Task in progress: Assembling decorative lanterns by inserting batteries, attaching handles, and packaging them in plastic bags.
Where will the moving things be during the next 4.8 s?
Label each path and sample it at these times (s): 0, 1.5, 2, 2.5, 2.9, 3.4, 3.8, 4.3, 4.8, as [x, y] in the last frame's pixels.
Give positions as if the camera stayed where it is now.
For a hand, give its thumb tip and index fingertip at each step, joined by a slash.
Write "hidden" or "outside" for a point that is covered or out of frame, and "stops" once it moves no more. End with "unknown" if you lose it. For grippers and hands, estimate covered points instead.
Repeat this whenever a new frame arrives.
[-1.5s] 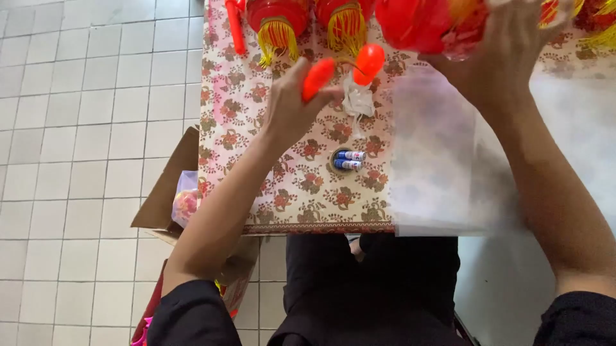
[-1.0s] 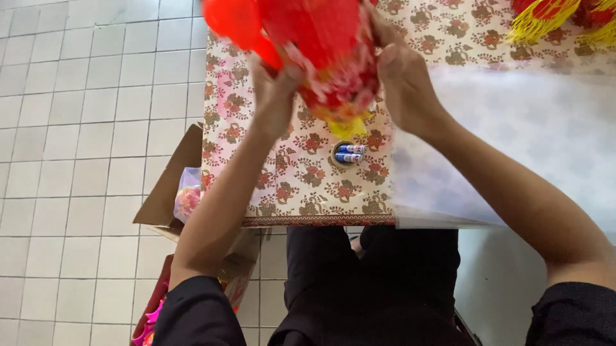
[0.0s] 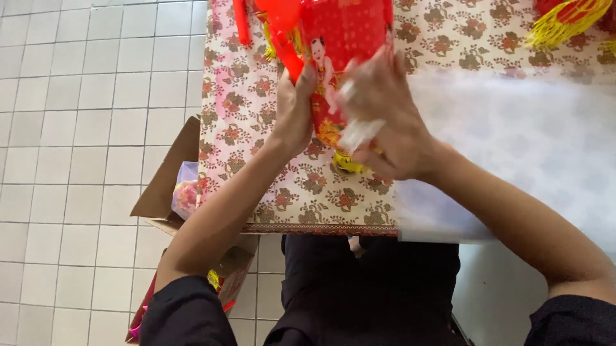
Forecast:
red printed lantern with yellow tassel: [345, 58] [335, 55] [311, 46] [366, 62] [327, 50] [384, 80] [326, 52] [364, 67] [325, 47]
crumpled white tissue: [356, 130] [376, 68] [342, 93] [436, 16] [368, 69] [465, 13] [359, 109] [430, 18] [362, 92]
left hand: [311, 68]/[333, 86] [320, 70]/[318, 65] [274, 45]/[300, 57] [350, 117]/[316, 54] [298, 53]/[297, 50] [349, 107]/[349, 78] [286, 55]/[326, 46] [333, 100]/[354, 79] [296, 59]/[334, 54]
right hand: [351, 152]/[329, 109] [376, 64]/outside [340, 123]/[328, 68] [428, 37]/[397, 16] [361, 98]/[359, 50] [466, 24]/outside [360, 112]/[342, 88] [429, 38]/[387, 35] [363, 105]/[346, 58]

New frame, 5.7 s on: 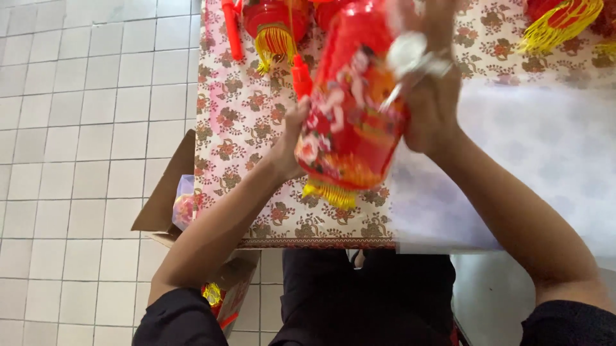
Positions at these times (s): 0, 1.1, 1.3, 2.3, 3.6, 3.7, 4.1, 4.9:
red printed lantern with yellow tassel: [354, 101] [362, 87] [308, 66] [317, 65] [372, 64] [355, 64] [370, 63] [293, 57]
crumpled white tissue: [412, 58] [432, 29] [346, 124] [360, 123] [453, 32] [424, 49] [450, 33] [363, 98]
left hand: [301, 105]/[355, 108] [329, 121]/[340, 106] [274, 91]/[308, 80] [281, 100]/[330, 78] [334, 120]/[304, 42] [346, 153]/[310, 57] [360, 144]/[310, 66] [246, 79]/[302, 50]
right hand: [412, 89]/[401, 94] [419, 53]/[398, 70] [343, 126]/[338, 85] [373, 147]/[369, 85] [431, 69]/[397, 47] [412, 85]/[379, 70] [418, 72]/[414, 86] [360, 125]/[353, 22]

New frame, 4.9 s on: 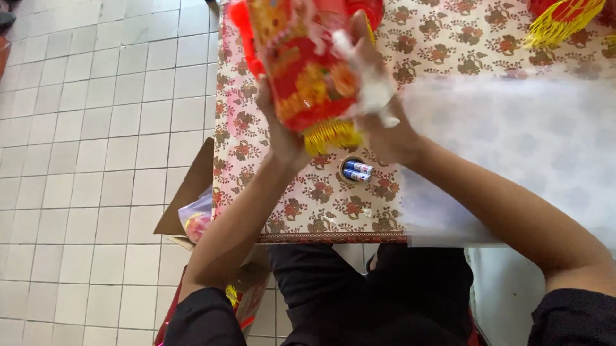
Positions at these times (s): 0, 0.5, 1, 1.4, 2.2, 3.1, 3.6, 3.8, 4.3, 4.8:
red printed lantern with yellow tassel: [306, 60] [358, 79] [371, 86] [289, 53] [380, 89] [320, 79] [355, 80] [357, 82] [375, 116] [426, 111]
crumpled white tissue: [371, 91] [426, 36] [440, 17] [370, 76] hidden [367, 115] stops
translucent plastic bag: [512, 161] [512, 161] [512, 161] [512, 161] [512, 161] [512, 161] [512, 161] [543, 174] [571, 184] [563, 189]
left hand: [264, 81]/[315, 53] [336, 108]/[335, 100] [336, 115]/[351, 92] [264, 70]/[265, 52] [281, 69]/[298, 62] [332, 85]/[265, 38] [343, 123]/[319, 75] [333, 114]/[317, 76] [336, 166]/[343, 69] [401, 137]/[429, 105]
right hand: [368, 115]/[359, 23] [400, 68]/[405, 53] [427, 32]/[389, 45] [376, 84]/[360, 69] [392, 108]/[401, 47] [389, 126]/[392, 110] [451, 182]/[451, 146] [464, 175]/[459, 162] [531, 187]/[552, 183] [564, 181]/[588, 176]

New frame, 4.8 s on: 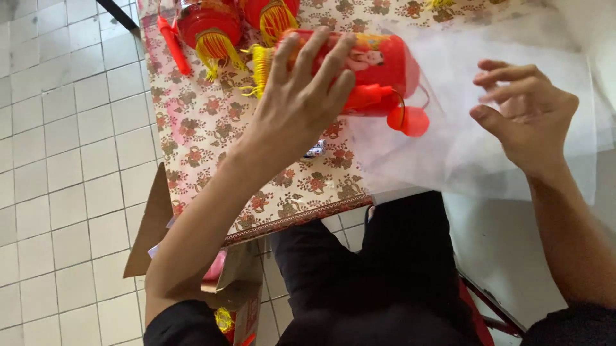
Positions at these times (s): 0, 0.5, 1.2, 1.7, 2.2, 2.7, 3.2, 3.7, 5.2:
red printed lantern with yellow tassel: [346, 72] [366, 80] [398, 97] [421, 78] [429, 142] [427, 201] [424, 195] [403, 210] [387, 175]
translucent plastic bag: [472, 111] [485, 120] [478, 127] [468, 112] [422, 134] [439, 145] [424, 145] [412, 145] [367, 168]
left hand: [333, 103]/[345, 64] [359, 95]/[378, 83] [380, 167]/[399, 107] [363, 144]/[334, 139] [352, 106]/[356, 72] [333, 106]/[331, 83] [351, 141]/[358, 136] [325, 148]/[327, 142] [241, 150]/[249, 151]
right hand: [473, 106]/[488, 96] [426, 131]/[432, 79] [414, 108]/[421, 48] [510, 60]/[499, 53] [546, 124]/[523, 30] [499, 132]/[502, 101] [535, 106]/[485, 114] [501, 126]/[489, 121] [479, 73]/[468, 72]

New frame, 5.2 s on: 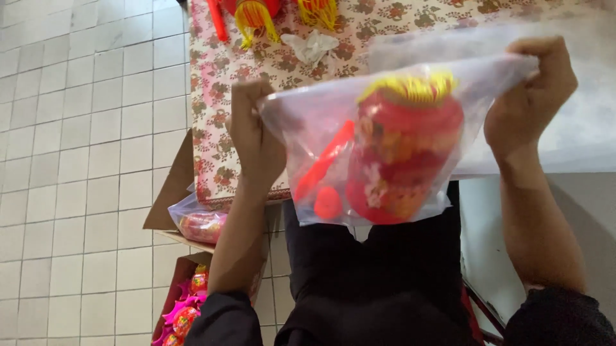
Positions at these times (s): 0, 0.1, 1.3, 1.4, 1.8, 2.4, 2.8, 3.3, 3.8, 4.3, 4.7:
red printed lantern with yellow tassel: [404, 152] [401, 147] [91, 260] [119, 250] [185, 202] [198, 211] [198, 211] hidden hidden hidden hidden
red printed lantern with yellow tassel: [318, 8] [318, 8] [318, 8] [318, 8] [318, 8] [318, 8] [318, 8] [318, 8] outside outside [224, 11]
translucent plastic bag: [385, 139] [375, 143] [81, 268] [106, 256] [174, 203] [180, 197] stops
left hand: [266, 96]/[273, 101] [266, 82]/[266, 81] [63, 282]/[46, 283] [92, 270]/[84, 266] [201, 214]/[170, 219] [146, 256]/[146, 251] [159, 205]/[150, 201] [332, 54]/[327, 24] outside outside [130, 6]/outside
right hand: [518, 55]/[507, 56] [477, 59]/[479, 41] [114, 249]/[110, 212] [135, 255]/[128, 211] [200, 200]/[188, 181] [119, 236]/[110, 231] [136, 190]/[126, 178] [342, 56]/[341, 39] [374, 17]/[366, 14] [387, 11]/outside outside

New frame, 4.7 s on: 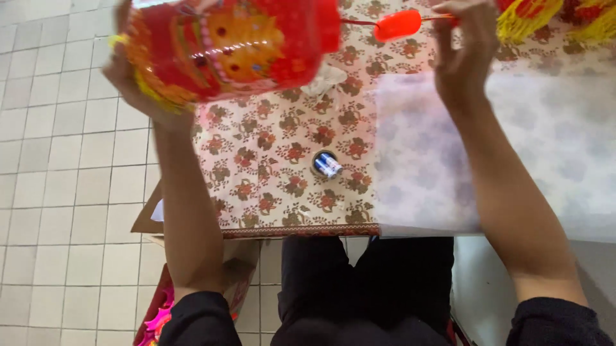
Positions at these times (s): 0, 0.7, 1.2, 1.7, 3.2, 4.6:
red printed lantern with yellow tassel: [226, 48] [216, 110] [207, 103] stops
red plastic lantern handle: [454, 17] [384, 102] [369, 111] [370, 117] [370, 113] [405, 95]
left hand: [120, 46]/[144, 11] [139, 83]/[124, 57] [373, 119]/[369, 84] [365, 119]/[355, 104] [360, 111]/[355, 97] [345, 99]/[345, 98]
right hand: [438, 12]/[434, 13] [375, 112]/[363, 89] [370, 119]/[368, 102] [367, 116]/[367, 100] [372, 116]/[372, 98] [393, 86]/[399, 90]

